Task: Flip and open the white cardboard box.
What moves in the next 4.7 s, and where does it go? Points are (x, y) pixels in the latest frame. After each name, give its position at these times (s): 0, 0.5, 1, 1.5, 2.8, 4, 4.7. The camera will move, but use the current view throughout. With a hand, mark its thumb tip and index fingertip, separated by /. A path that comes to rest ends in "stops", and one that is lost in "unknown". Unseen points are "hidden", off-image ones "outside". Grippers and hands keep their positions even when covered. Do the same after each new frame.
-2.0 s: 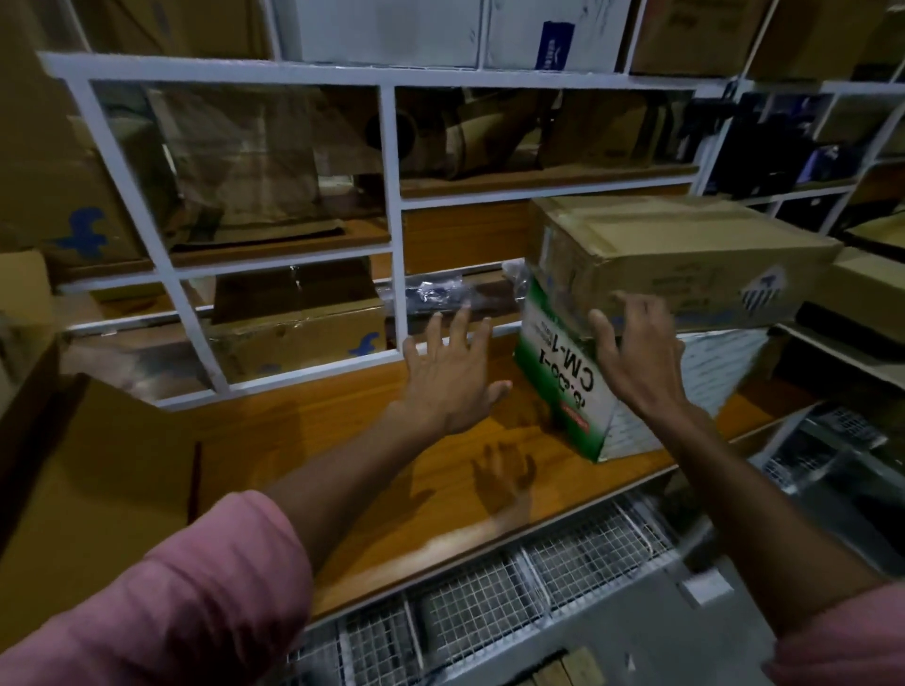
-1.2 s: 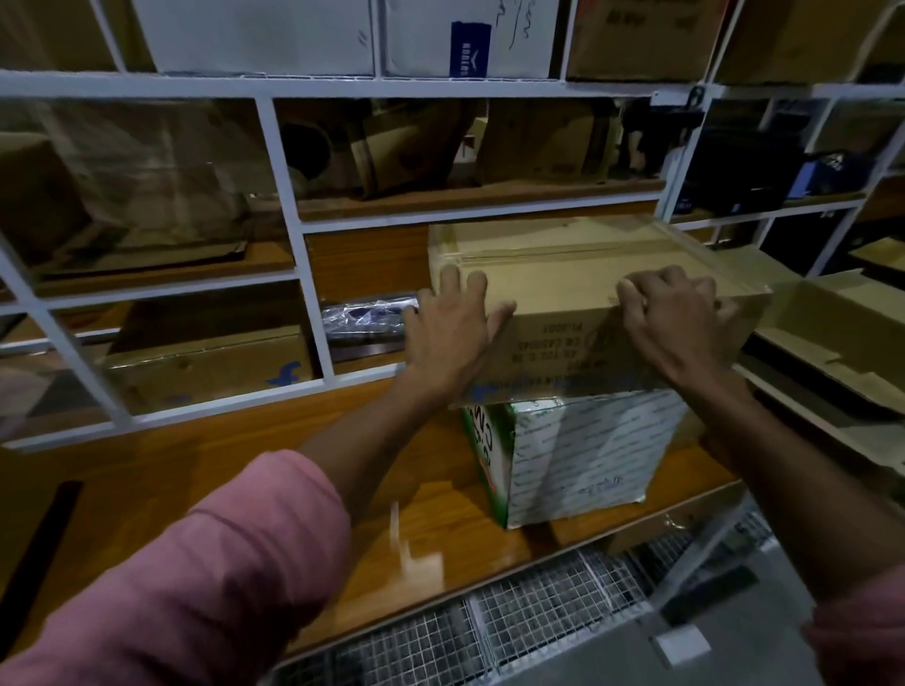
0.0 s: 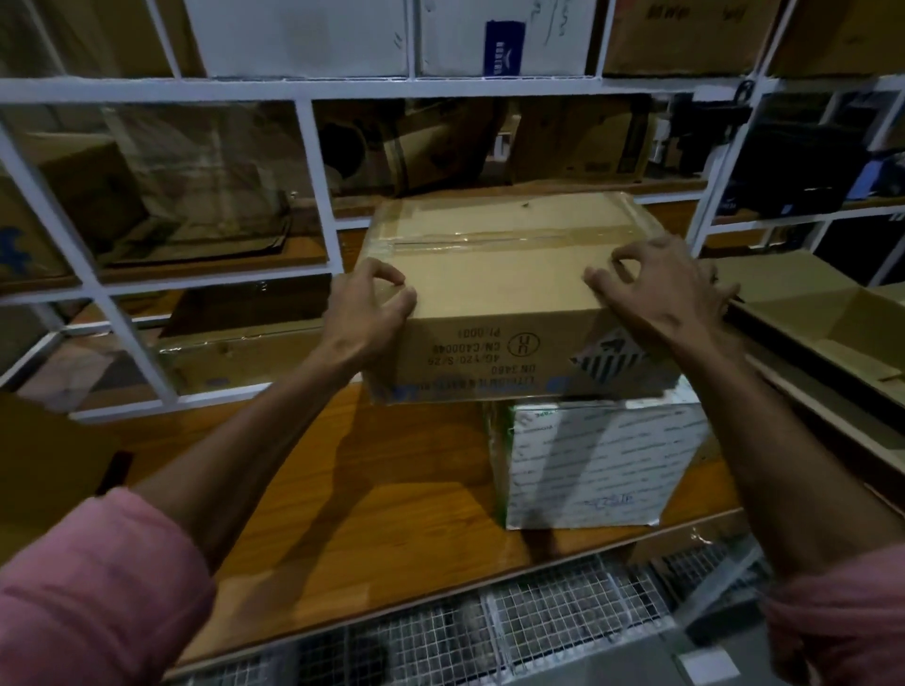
brown cardboard box with hazard label: (516, 294) (241, 357) (245, 501) (264, 487) (208, 455) (243, 488) (273, 455)
left hand: (411, 289)/(397, 276) (141, 376)/(131, 366) (171, 537)/(167, 513) (213, 479)/(193, 458) (117, 484)/(93, 485) (195, 555)/(179, 526) (260, 438)/(239, 410)
right hand: (589, 268)/(619, 258) (345, 332)/(379, 313) (349, 489)/(378, 470) (346, 455)/(379, 442) (341, 474)/(390, 473) (255, 544)/(282, 509) (296, 410)/(311, 375)

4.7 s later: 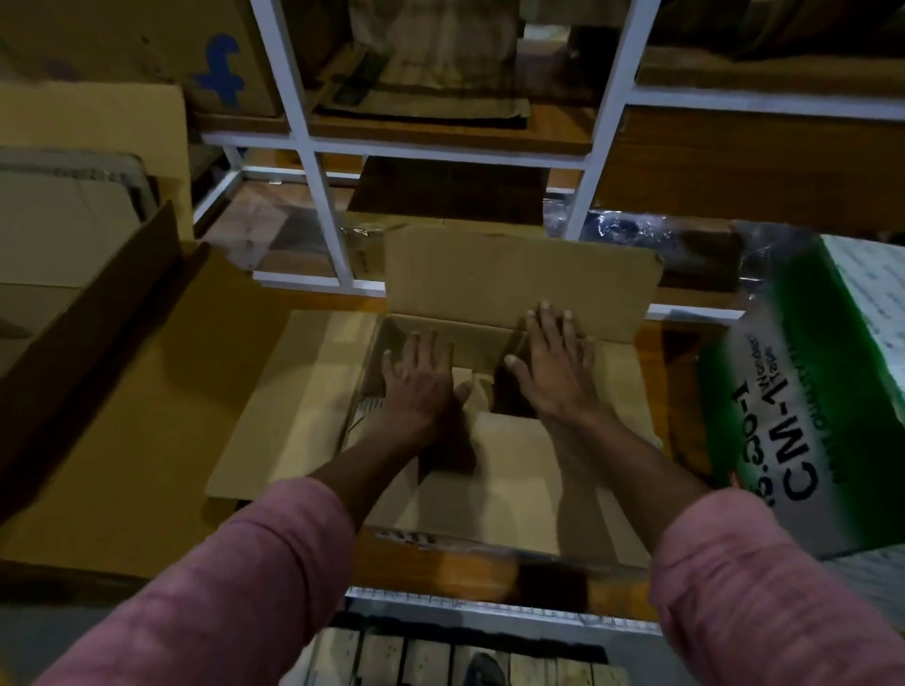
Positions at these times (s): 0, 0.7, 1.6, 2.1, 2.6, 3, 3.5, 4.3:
brown cardboard box with hazard label: (495, 417) (496, 419) (478, 458) (474, 462) (450, 449) (452, 448) (454, 447) (489, 452)
left hand: (469, 381)/(446, 337) (481, 372)/(469, 335) (473, 544)/(458, 514) (445, 544)/(451, 527) (422, 542)/(415, 527) (406, 514)/(391, 508) (412, 514)/(401, 504) (369, 482)/(352, 465)
right hand: (512, 356)/(534, 313) (518, 362)/(523, 320) (479, 549)/(491, 522) (459, 558)/(455, 529) (492, 510)/(525, 463) (581, 504)/(617, 462) (605, 514)/(614, 472) (493, 553)/(496, 534)

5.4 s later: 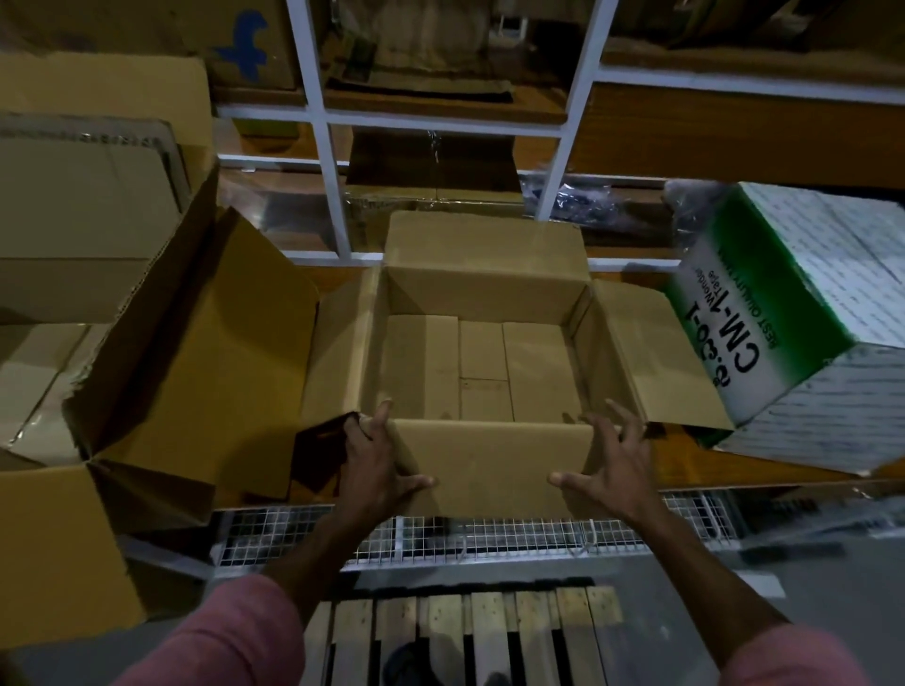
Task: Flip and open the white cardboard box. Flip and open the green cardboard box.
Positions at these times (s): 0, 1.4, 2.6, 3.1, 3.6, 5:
brown cardboard box with hazard label: (484, 368) outside outside outside outside (104, 270)
right hand: (552, 480)/(580, 418) (198, 196)/outside outside outside outside (695, 394)/(733, 349)

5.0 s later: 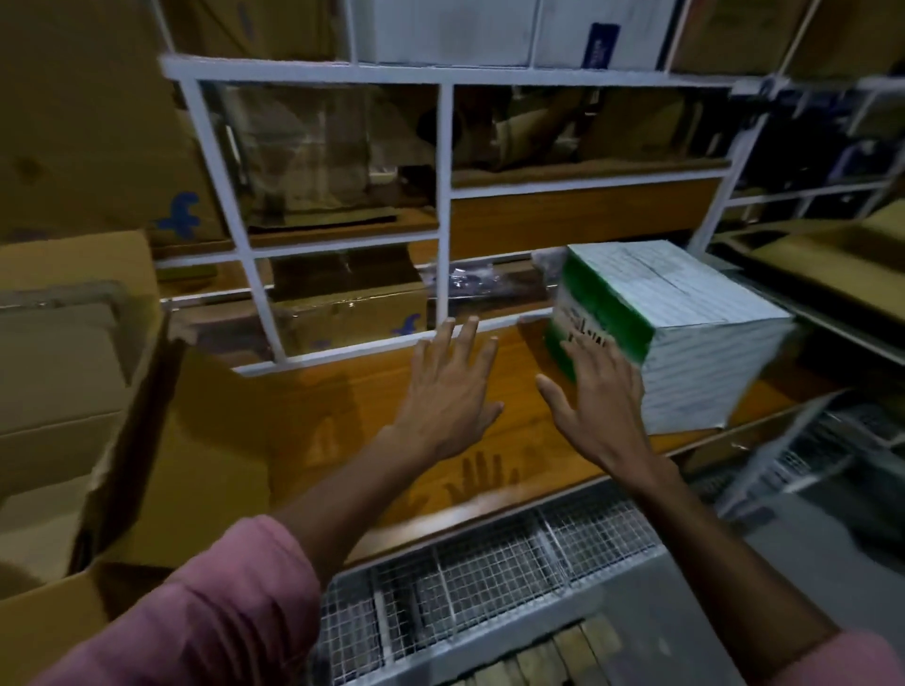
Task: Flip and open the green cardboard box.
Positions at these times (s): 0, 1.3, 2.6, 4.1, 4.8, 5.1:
green and white CM-1 tape box: (662, 332) (747, 285) (642, 324) (566, 305) (552, 338) (555, 331)
left hand: (504, 401)/(493, 334) (623, 353)/(627, 304) (538, 368)/(498, 335) (457, 385)/(424, 319) (470, 393)/(429, 358) (502, 382)/(488, 363)
right hand: (544, 373)/(566, 345) (652, 343)/(634, 330) (616, 299)/(645, 273) (529, 285)/(533, 260) (474, 340)/(484, 328) (454, 298)/(424, 328)

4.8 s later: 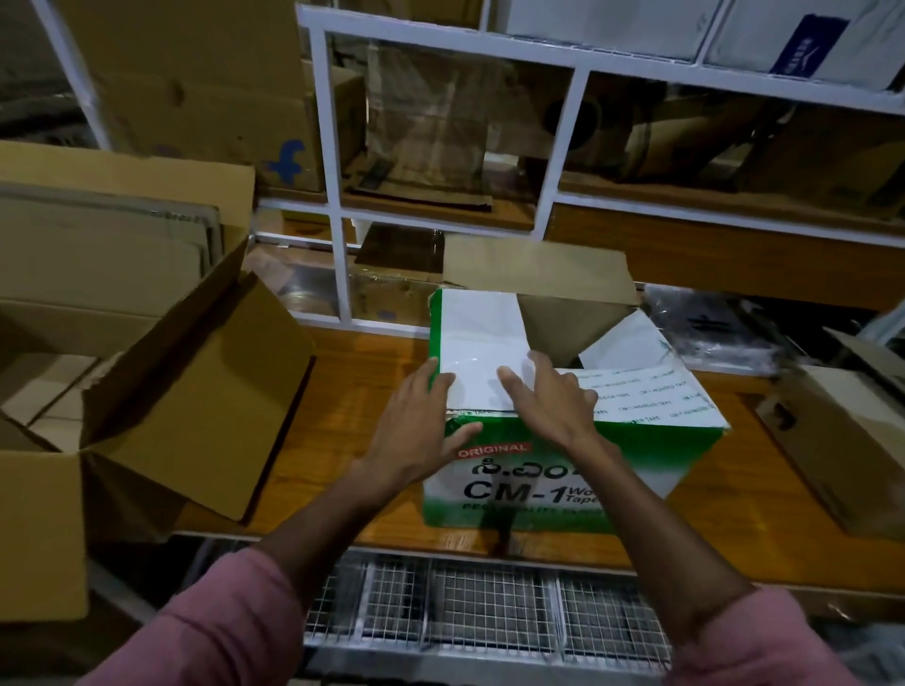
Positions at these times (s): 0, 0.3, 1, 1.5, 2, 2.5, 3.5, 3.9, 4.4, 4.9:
green and white CM-1 tape box: (559, 403) (552, 406) (551, 409) (541, 415) (527, 414) (542, 421) (546, 416) (553, 416) (574, 420) (536, 405)
left hand: (478, 422)/(451, 368) (510, 425)/(504, 398) (432, 305)/(446, 327) (517, 436)/(498, 436) (496, 435)/(494, 421) (515, 422)/(482, 437) (567, 432)/(540, 437) (564, 425)/(534, 432) (496, 463)/(444, 397) (466, 478)/(425, 378)
right hand: (504, 366)/(527, 356) (482, 313)/(449, 335) (570, 270)/(574, 290) (549, 441)/(554, 436) (478, 412)/(500, 426) (507, 398)/(520, 411) (667, 412)/(690, 392) (660, 455)/(681, 430) (666, 469)/(721, 419) (610, 492)/(677, 425)

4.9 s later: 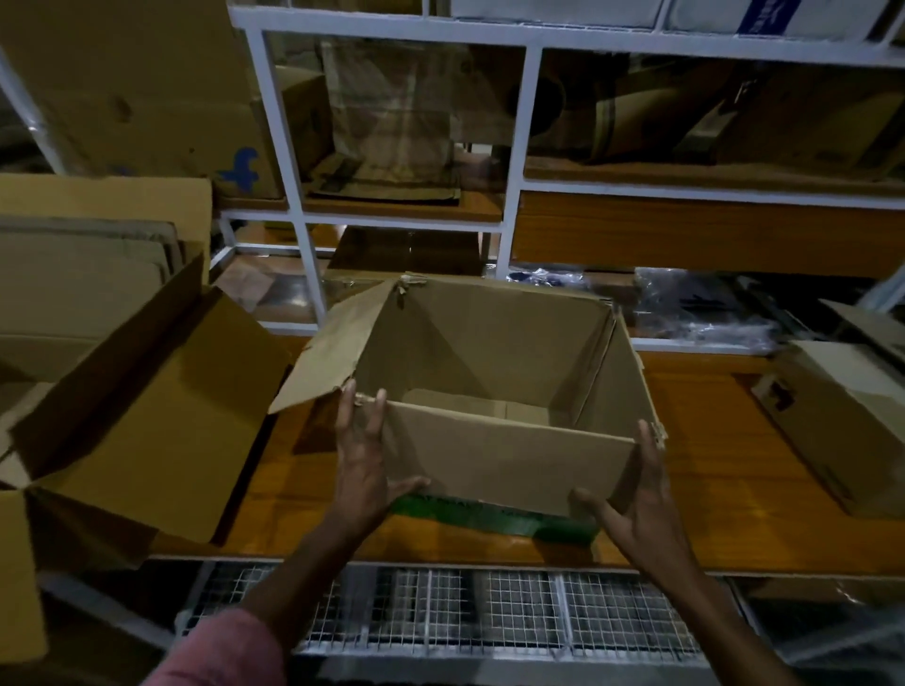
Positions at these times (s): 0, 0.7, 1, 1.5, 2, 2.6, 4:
green and white CM-1 tape box: (498, 407) (410, 314) (129, 185) outside outside outside outside
left hand: (431, 487)/(379, 386) (306, 390)/(233, 245) (31, 319)/outside unknown
right hand: (579, 494)/(644, 420) (537, 405)/(640, 304) (360, 272)/(477, 2) outside outside outside outside

